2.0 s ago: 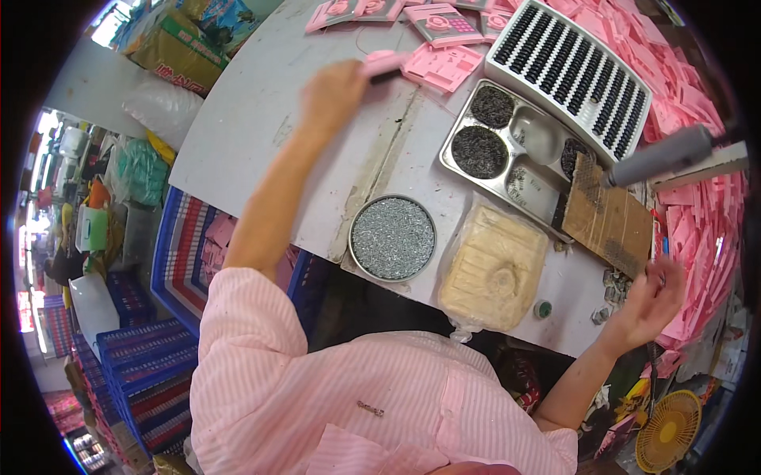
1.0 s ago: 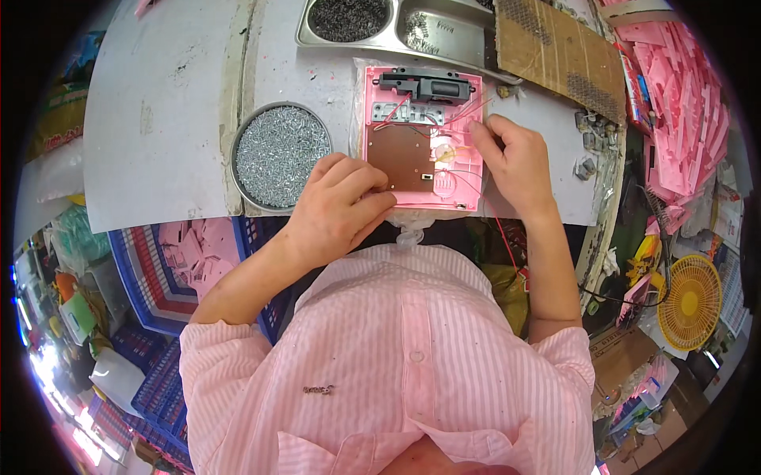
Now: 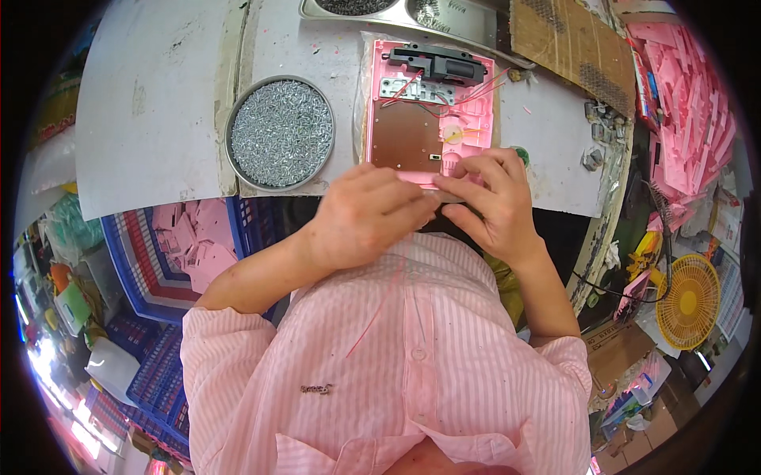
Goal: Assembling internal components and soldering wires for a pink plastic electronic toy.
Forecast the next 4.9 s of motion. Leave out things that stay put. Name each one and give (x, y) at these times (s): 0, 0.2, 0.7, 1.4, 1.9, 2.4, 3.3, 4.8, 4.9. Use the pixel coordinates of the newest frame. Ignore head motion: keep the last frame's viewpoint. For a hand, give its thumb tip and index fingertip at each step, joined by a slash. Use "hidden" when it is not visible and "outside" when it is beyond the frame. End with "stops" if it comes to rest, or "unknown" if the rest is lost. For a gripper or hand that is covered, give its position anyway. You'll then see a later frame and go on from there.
small round black speaker: hidden hidden hidden hidden hidden hidden (453, 164) (488, 189) hidden
left hand: (418, 220)/(429, 204) (368, 179)/(360, 181) (378, 197)/(377, 179) (386, 203)/(383, 190) (380, 201)/(376, 191) (379, 191)/(375, 181) (374, 192)/(374, 181) (471, 192)/(493, 190) (500, 222)/(524, 223)
right hand: (440, 212)/(442, 176) (431, 210)/(431, 178) (389, 203)/(396, 190) unknown

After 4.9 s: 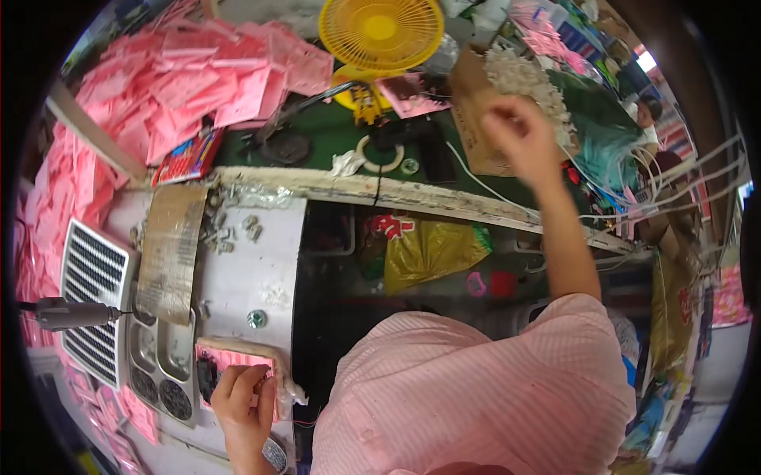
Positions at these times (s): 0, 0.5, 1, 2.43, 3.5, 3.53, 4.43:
handful of white plastic parts: hidden hidden hidden (532, 91) (237, 155) (226, 186) (231, 289)
left hand: (268, 379)/(262, 369) (309, 355)/(306, 345) (306, 360)/(303, 353) (286, 363)/(287, 361) (282, 406)/(277, 404) (283, 410)/(277, 408) (159, 394)/(160, 398)
right hand: (482, 126)/(484, 112) (503, 81)/(519, 63) (515, 95)/(518, 74) (526, 88)/(531, 77) (239, 155)/(225, 145) (228, 195)/(214, 183) (230, 283)/(213, 265)

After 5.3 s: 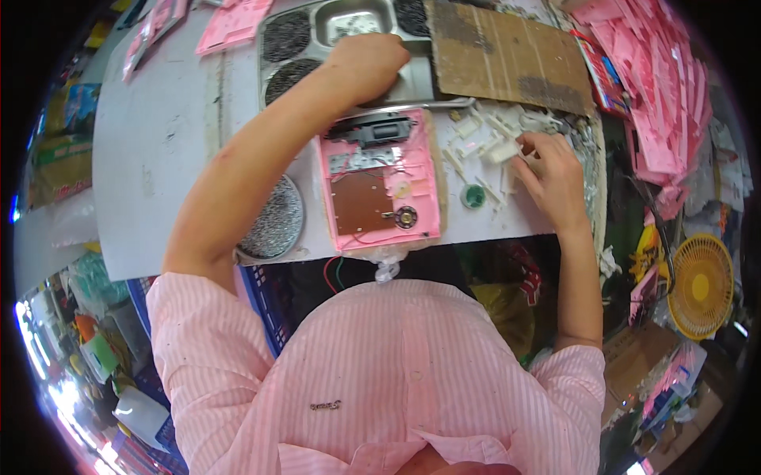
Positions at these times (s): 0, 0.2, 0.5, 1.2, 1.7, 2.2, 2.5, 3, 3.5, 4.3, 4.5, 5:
handful of white plastic parts: (493, 145) (500, 150) (496, 143) (510, 140) stops
white plastic latch block: hidden hidden hidden (517, 140) (505, 157) (477, 162) (466, 195) (482, 215) (438, 192) (415, 181) stops
left hand: (392, 72)/(388, 64) (395, 93)/(393, 83) (363, 201)/(372, 188) (390, 190)/(397, 173) (480, 147)/(486, 134) (442, 152)/(443, 138) (405, 196)/(414, 186) (408, 198)/(401, 193) (386, 216)/(388, 210) (396, 219)/(400, 210) (395, 224)/(397, 209) (383, 214)/(392, 206)
right hand: (521, 162)/(523, 143) (525, 163)/(524, 145) (527, 148)/(525, 121) (511, 150)/(515, 128) (491, 174)/(496, 150) (481, 178)/(488, 141) (468, 203)/(468, 178) (490, 233)/(476, 202) (460, 199)/(451, 180) (442, 196)/(432, 175) (520, 151)/(521, 138) (538, 146)/(549, 147)

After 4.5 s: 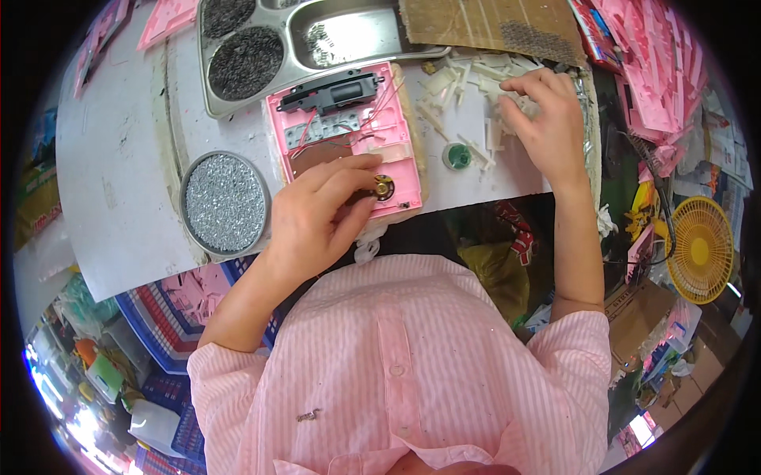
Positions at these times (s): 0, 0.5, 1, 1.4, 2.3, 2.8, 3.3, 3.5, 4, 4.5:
small silver motor: hidden hidden hidden (447, 117) (481, 112) (467, 113) (523, 169) (552, 142) (559, 158) (559, 108)
left hand: (368, 199)/(367, 183) (351, 191)/(360, 181) (438, 124)/(431, 113) (422, 124)/(423, 107) (514, 58)/(513, 49) (465, 76)/(458, 61) (507, 154)/(500, 148) (508, 17)/(496, 10) outside (516, 71)/(522, 57)
right hand: (505, 103)/(504, 89) (522, 97)/(534, 98) (450, 156)/(467, 134) (449, 148)/(464, 95) (534, 125)/(537, 108) (451, 121)/(458, 100) (506, 183)/(521, 161) (550, 160)/(546, 156) (565, 170)/(558, 167) (543, 126)/(544, 105)

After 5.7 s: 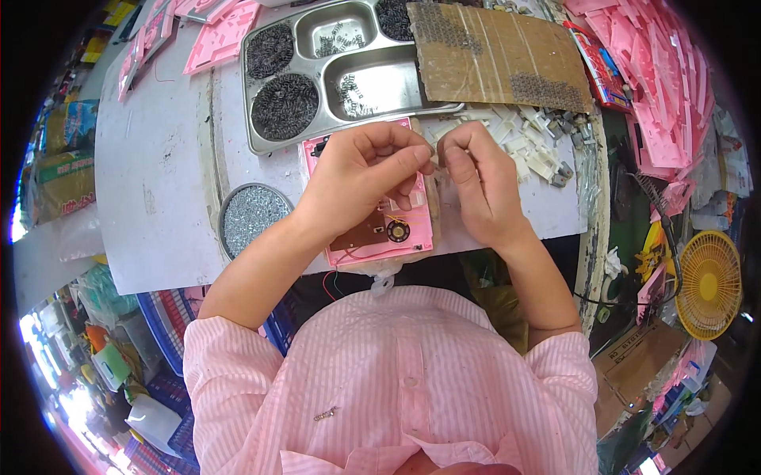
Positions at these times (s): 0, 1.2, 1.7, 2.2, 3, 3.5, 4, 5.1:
small silver motor: hidden (440, 197) (406, 237) (461, 212) (485, 218) (493, 195) (504, 214) (505, 210)
left hand: (420, 154)/(424, 151) (364, 211)/(361, 197) (393, 243)/(395, 232) (379, 189)/(384, 181) (381, 191)/(379, 187) (386, 51)/outside (475, 14)/outside (407, 180)/(402, 144)
right hand: (446, 149)/(451, 154) (451, 203)/(453, 179) (422, 254)/(413, 214) (469, 233)/(469, 181) (482, 245)/(483, 193) (494, 223)/(501, 172) (510, 236)/(517, 185) (507, 233)/(514, 179)

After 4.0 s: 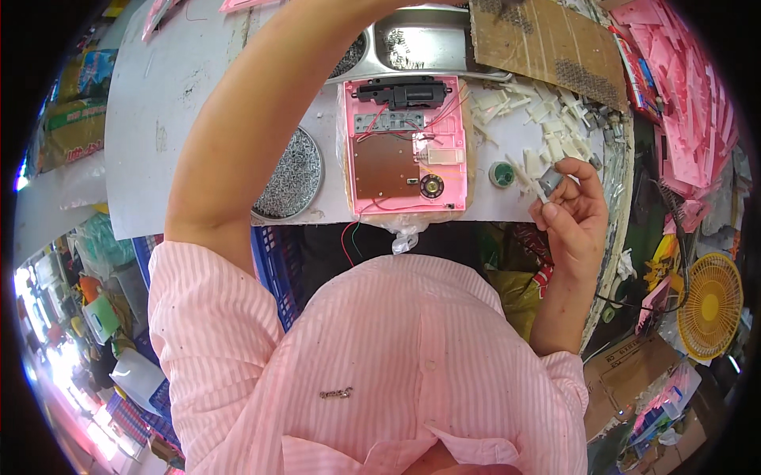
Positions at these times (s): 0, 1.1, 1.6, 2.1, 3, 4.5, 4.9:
small silver motor: (549, 182) (551, 177) (546, 178) (552, 179) (557, 177) (566, 163) (574, 190)
grey electric screwdriver: hidden (502, 62) (486, 52) (486, 65) (478, 65) outside hidden
left hand: outside (456, 132)/(455, 97) (462, 118)/(459, 79) (450, 134)/(446, 100) (451, 129)/(445, 92) outside (359, 32)/(365, 44)
right hand: (547, 208)/(557, 162) (545, 204)/(555, 155) (542, 203)/(552, 156) (549, 205)/(558, 156) (552, 203)/(561, 155) (559, 187)/(571, 146) (569, 210)/(575, 169)

